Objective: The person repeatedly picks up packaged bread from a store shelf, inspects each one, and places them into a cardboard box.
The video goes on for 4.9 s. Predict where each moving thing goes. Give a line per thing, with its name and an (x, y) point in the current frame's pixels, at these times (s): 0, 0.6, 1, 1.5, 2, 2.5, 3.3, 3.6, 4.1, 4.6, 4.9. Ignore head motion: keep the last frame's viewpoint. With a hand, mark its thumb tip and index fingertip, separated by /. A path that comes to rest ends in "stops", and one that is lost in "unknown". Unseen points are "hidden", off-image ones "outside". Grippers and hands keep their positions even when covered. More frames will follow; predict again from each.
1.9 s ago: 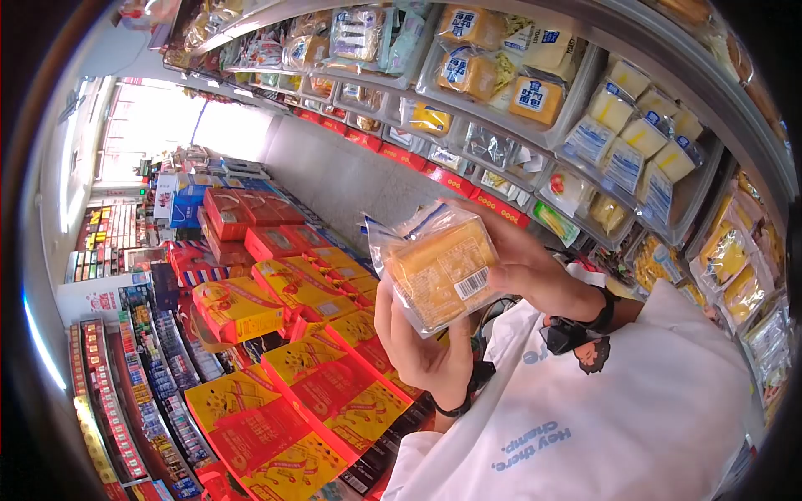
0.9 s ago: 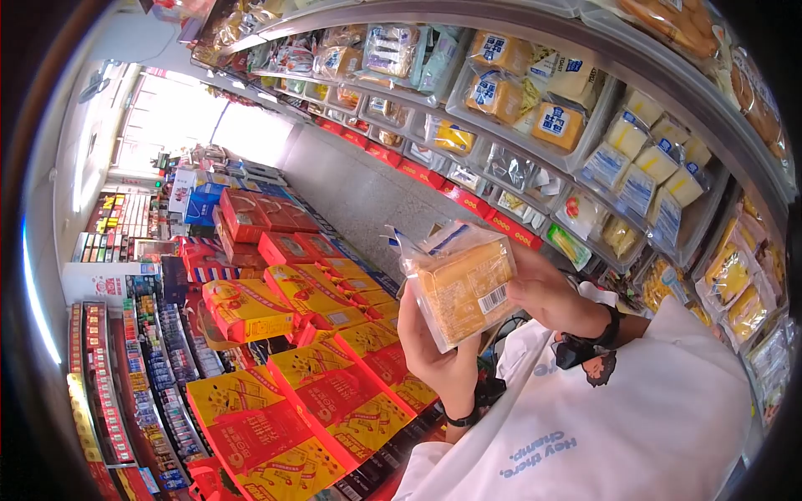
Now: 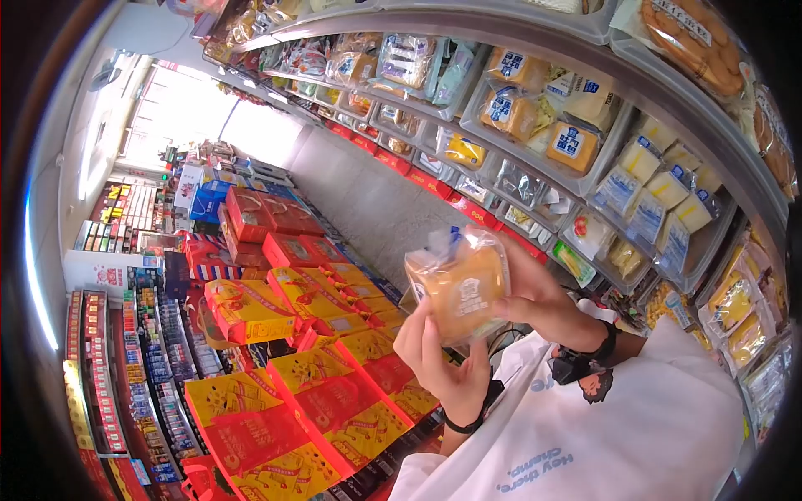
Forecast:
packaged toast bread with blue label: (461, 291) (482, 309) (486, 327) (487, 332) (478, 347) (439, 348) (472, 355) (479, 324) (493, 307) (477, 300) hidden
left hand: (478, 323)/(426, 315) (470, 345)/(440, 303) (472, 367)/(456, 322) (470, 362)/(458, 343) (401, 321)/(409, 328) (380, 342)/(385, 348) (449, 359)/(457, 359) (473, 328)/(482, 328) (494, 310)/(496, 310) (478, 313)/(484, 314) (455, 293)/(466, 294)
right hand: (491, 301)/(474, 227) (518, 313)/(453, 270) (525, 317)/(447, 295) (524, 319)/(448, 301) (503, 321)/(446, 317) (461, 314)/(422, 291) (467, 352)/(473, 340) (479, 323)/(485, 314) (496, 308)/(501, 302) (498, 293)/(502, 292) (500, 279)/(506, 272)

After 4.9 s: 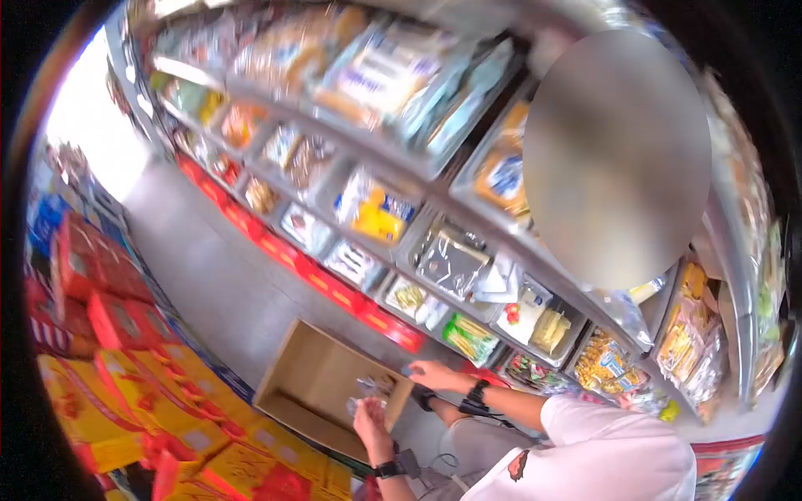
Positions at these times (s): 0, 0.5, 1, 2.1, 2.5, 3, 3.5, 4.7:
packaged toast bread with blue label: (540, 137) (540, 137) hidden outside hidden hidden outside outside
left hand: (358, 402)/(370, 400) (482, 274)/(468, 261) (547, 161)/(531, 123) unknown
right hand: (410, 377)/(410, 367) (546, 329)/(526, 292) (562, 169)/(547, 149) (698, 485)/(656, 445) unknown

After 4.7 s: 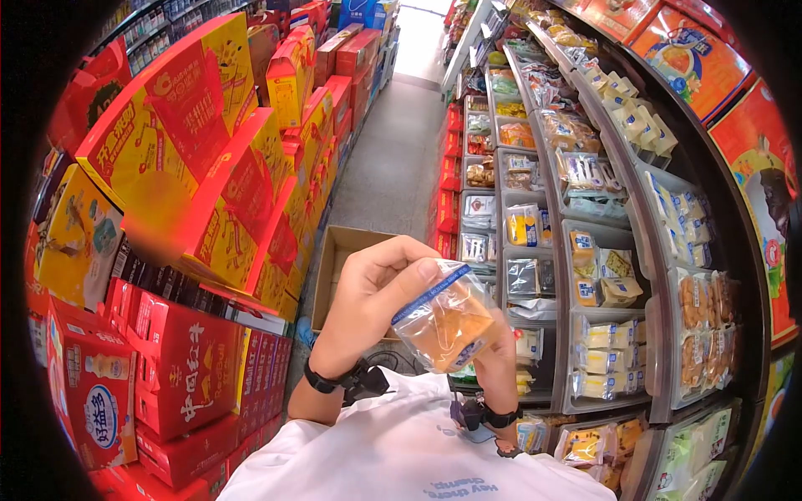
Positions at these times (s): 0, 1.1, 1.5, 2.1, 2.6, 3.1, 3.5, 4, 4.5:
packaged toast bread with blue label: (446, 321) (358, 265) (331, 205) (414, 186) (387, 247) (360, 309) (351, 319) stops
left hand: (428, 264)/(440, 268) (331, 210)/(340, 215) (317, 155)/(324, 162) (361, 170)/(379, 176) (377, 246)/(380, 250) (357, 308)/(357, 313) (346, 317)/(344, 316) (347, 302)/(348, 307) (487, 230)/(487, 230)
right hand: (471, 337)/(477, 311) (372, 271)/(383, 240) (338, 207)/(355, 187) (428, 195)/(431, 177) (391, 259)/(395, 248) (359, 311)/(359, 313) (350, 319)/(353, 321) (398, 314)/(396, 314) (496, 256)/(495, 255)

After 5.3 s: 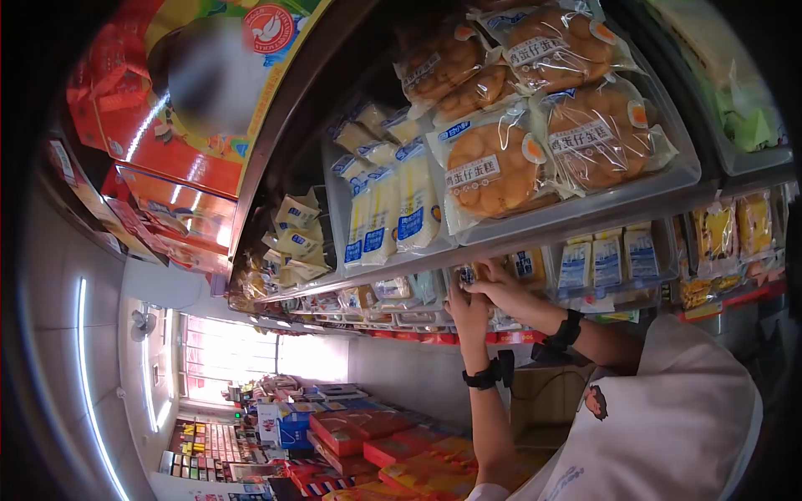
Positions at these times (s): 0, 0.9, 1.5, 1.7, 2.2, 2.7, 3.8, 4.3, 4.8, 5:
packaged toast bread with blue label: (469, 274) (467, 321) (464, 363) (486, 395) (501, 422) (476, 485) outside outside outside outside
left hand: (477, 285)/(459, 272) (486, 277)/(471, 267) (485, 363)/(431, 357) (503, 415)/(455, 392) (516, 446)/(462, 447) outside/(454, 497) outside outside outside outside
right hand: (469, 285)/(474, 259) (462, 276)/(462, 266) (452, 358)/(442, 323) (473, 410)/(451, 369) (495, 438)/(474, 407) outside/(458, 479) outside outside outside outside

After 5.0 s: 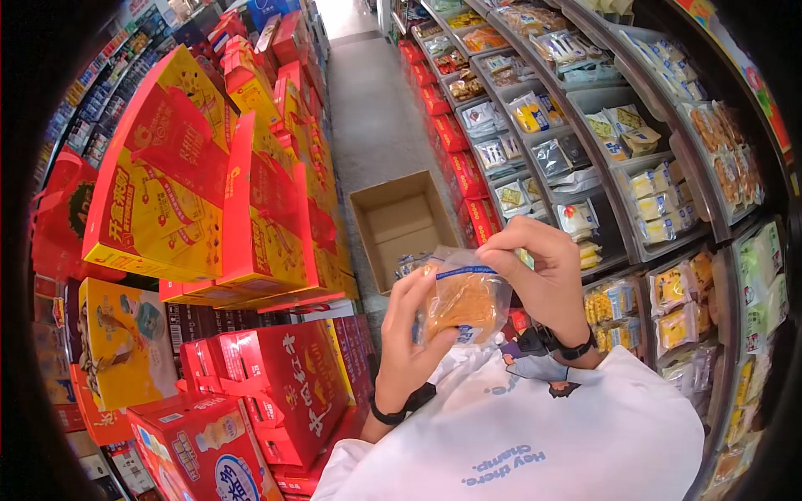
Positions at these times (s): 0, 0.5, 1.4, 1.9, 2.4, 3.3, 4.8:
packaged toast bread with blue label: (461, 301) (468, 286) (512, 173) (484, 148) (446, 140) (379, 171) (384, 173)
left hand: (459, 330)/(431, 274) (462, 315)/(445, 270) (505, 201)/(496, 169) (484, 170)/(468, 143) (447, 161)/(408, 135) (374, 177)/(357, 163) (370, 172)/(364, 169)
right hand: (486, 259)/(487, 253) (487, 247)/(489, 240) (539, 155)/(526, 150) (511, 140)/(506, 134) (468, 129)/(456, 116) (379, 143)/(367, 141) (402, 172)/(395, 140)

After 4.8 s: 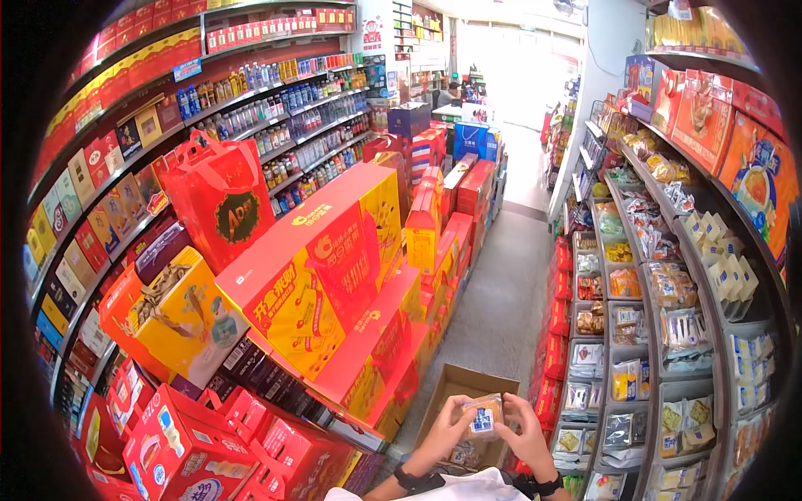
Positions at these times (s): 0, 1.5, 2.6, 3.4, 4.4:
packaged toast bread with blue label: (482, 417) (515, 416) (476, 448) (472, 446) hidden
left hand: (474, 411)/(472, 402) (519, 428)/(498, 408) (474, 451)/(471, 448) (464, 452)/(462, 456) (655, 439)/(657, 435)
right hand: (495, 427)/(506, 398) (525, 435)/(527, 416) (477, 452)/(483, 447) (478, 456)/(478, 454) (650, 452)/(661, 445)

